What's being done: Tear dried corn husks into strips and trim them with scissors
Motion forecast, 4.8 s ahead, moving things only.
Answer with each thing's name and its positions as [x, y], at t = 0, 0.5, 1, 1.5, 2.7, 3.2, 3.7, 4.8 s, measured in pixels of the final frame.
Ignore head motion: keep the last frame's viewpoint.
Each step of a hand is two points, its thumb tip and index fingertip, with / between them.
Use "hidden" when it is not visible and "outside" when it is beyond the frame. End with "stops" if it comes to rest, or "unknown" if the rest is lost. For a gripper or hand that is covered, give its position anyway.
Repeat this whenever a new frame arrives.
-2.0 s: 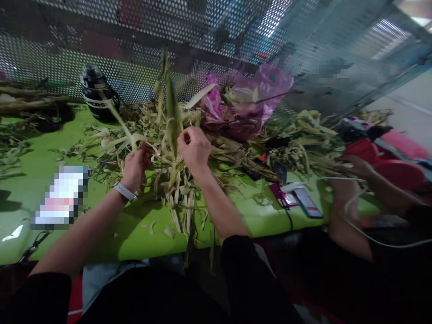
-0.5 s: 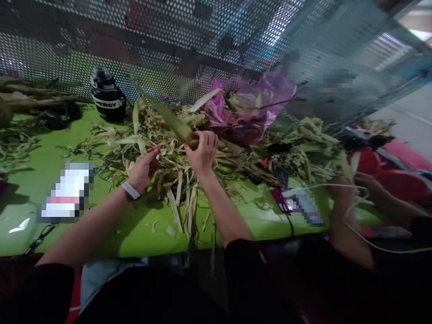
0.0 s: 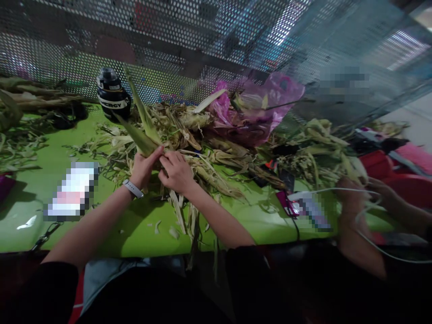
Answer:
corn stalk with green husked ears: [147, 142] [158, 144] [161, 143] [165, 143] [163, 146] [152, 142] [161, 144] [162, 146]
left hand: [160, 147]/[158, 151] [170, 157]/[168, 158] [170, 157]/[170, 158] [169, 159]/[167, 162] [172, 161]/[170, 160] [163, 153]/[162, 153] unknown
right hand: [162, 169]/[158, 158] [168, 135]/[172, 136] [176, 139]/[175, 140] [178, 135]/[179, 140] [173, 167]/[176, 162] [186, 156]/[184, 160] [185, 159]/[183, 165] [195, 133]/[188, 151]

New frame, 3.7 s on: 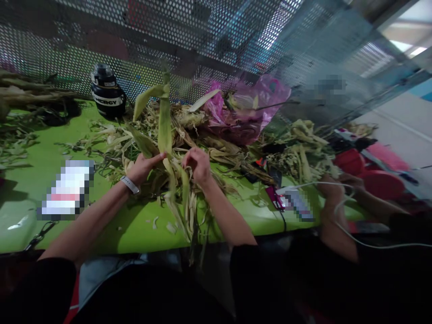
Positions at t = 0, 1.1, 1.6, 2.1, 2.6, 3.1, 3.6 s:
corn stalk with green husked ears: [158, 141] [159, 144] [163, 148] [166, 146] [162, 145] [152, 139] [137, 135]
right hand: [182, 156]/[179, 162] [191, 131]/[184, 149] [194, 137]/[192, 157] [186, 129]/[190, 149] [187, 133]/[188, 150] [180, 157]/[176, 141] [169, 158]/[170, 156]

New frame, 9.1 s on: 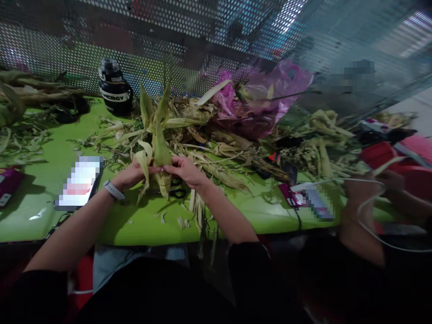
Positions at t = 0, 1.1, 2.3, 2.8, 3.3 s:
bunch of pale husk strips: hidden hidden [149, 154] [133, 143] [132, 141]
broad green corn husk: [161, 151] [166, 150] [171, 156] [324, 159] [181, 162]
right hand: [162, 170]/[161, 166] [164, 163]/[164, 164] [165, 165]/[169, 166] [329, 149]/[348, 148] [172, 157]/[174, 159]

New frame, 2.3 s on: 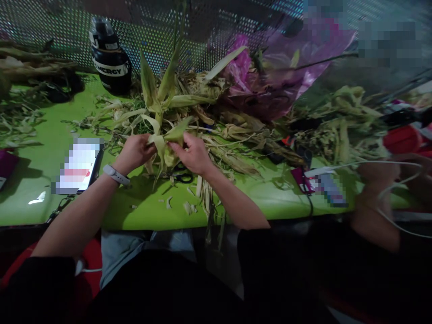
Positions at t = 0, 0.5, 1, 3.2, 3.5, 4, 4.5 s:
bunch of pale husk strips: [150, 135] [132, 122] [130, 120] [101, 110] [117, 121] [125, 123] [131, 124]
broad green corn husk: [175, 137] [368, 130] [186, 143] [274, 114] hidden hidden hidden
left hand: [156, 149]/[152, 153] [140, 138]/[139, 139] [145, 138]/[134, 141] [119, 115]/[118, 127] [148, 128]/[141, 134] unknown
right hand: [169, 145]/[172, 148] [373, 118]/[414, 111] [176, 138]/[178, 141] [276, 109]/[264, 111] [193, 128]/[193, 132] [166, 143]/[168, 146] [160, 153]/[161, 149]

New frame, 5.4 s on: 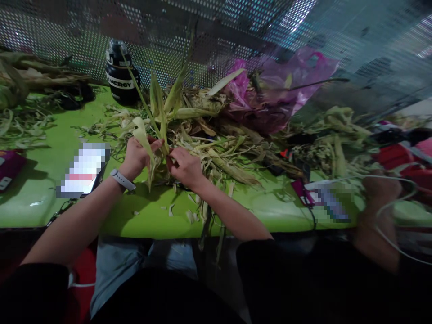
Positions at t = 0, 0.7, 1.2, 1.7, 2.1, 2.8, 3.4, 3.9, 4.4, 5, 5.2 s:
bunch of pale husk strips: [143, 137] [151, 142] [138, 138] hidden hidden hidden hidden hidden hidden hidden hidden
long pale green corn husk: [157, 131] [162, 131] [157, 132] [169, 129] [176, 126] [188, 123] [201, 123] [171, 144] [181, 133] [188, 127] [189, 125]
left hand: [164, 142]/[158, 147] [170, 150]/[165, 156] [165, 140]/[158, 150] [163, 139]/[160, 152] [165, 150]/[169, 159] [155, 145]/[153, 154] [156, 148]/[151, 160] [167, 147]/[162, 154] [177, 158]/[174, 166] [178, 169]/[182, 167] [178, 171]/[184, 167]
right hand: [169, 159]/[168, 160] [168, 165]/[167, 160] [170, 153]/[173, 152] [172, 153]/[175, 156] [179, 149]/[182, 153] [185, 139]/[189, 145] [195, 134]/[196, 139] [183, 151]/[186, 156] [181, 148]/[186, 150] [192, 142]/[192, 142] [192, 143]/[191, 143]

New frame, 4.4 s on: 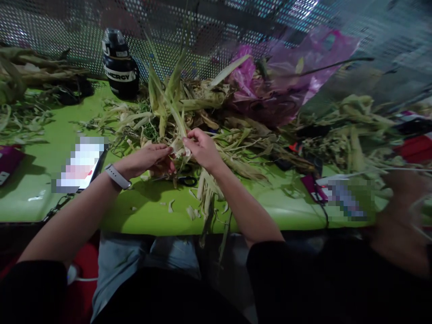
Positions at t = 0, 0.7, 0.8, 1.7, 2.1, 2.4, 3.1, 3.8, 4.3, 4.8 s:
long pale green corn husk: [179, 124] [185, 117] [186, 115] [185, 122] [173, 113] [168, 125] [174, 125] [181, 123] [181, 124] [178, 132]
left hand: [175, 151]/[172, 160] [176, 163]/[181, 161] [176, 165]/[182, 161] [178, 165]/[175, 160] [154, 122]/[151, 125] [175, 146]/[169, 147] [179, 149]/[172, 150] [178, 152]/[169, 151] [176, 153]/[169, 147] [158, 146]/[156, 144]
right hand: [180, 140]/[185, 143] [190, 133]/[190, 134] [190, 133]/[189, 134] [192, 130]/[193, 133] [183, 135]/[187, 141] [173, 144]/[177, 147] [177, 145]/[179, 145] [180, 145]/[182, 150] [178, 145]/[180, 149] [196, 129]/[200, 134]

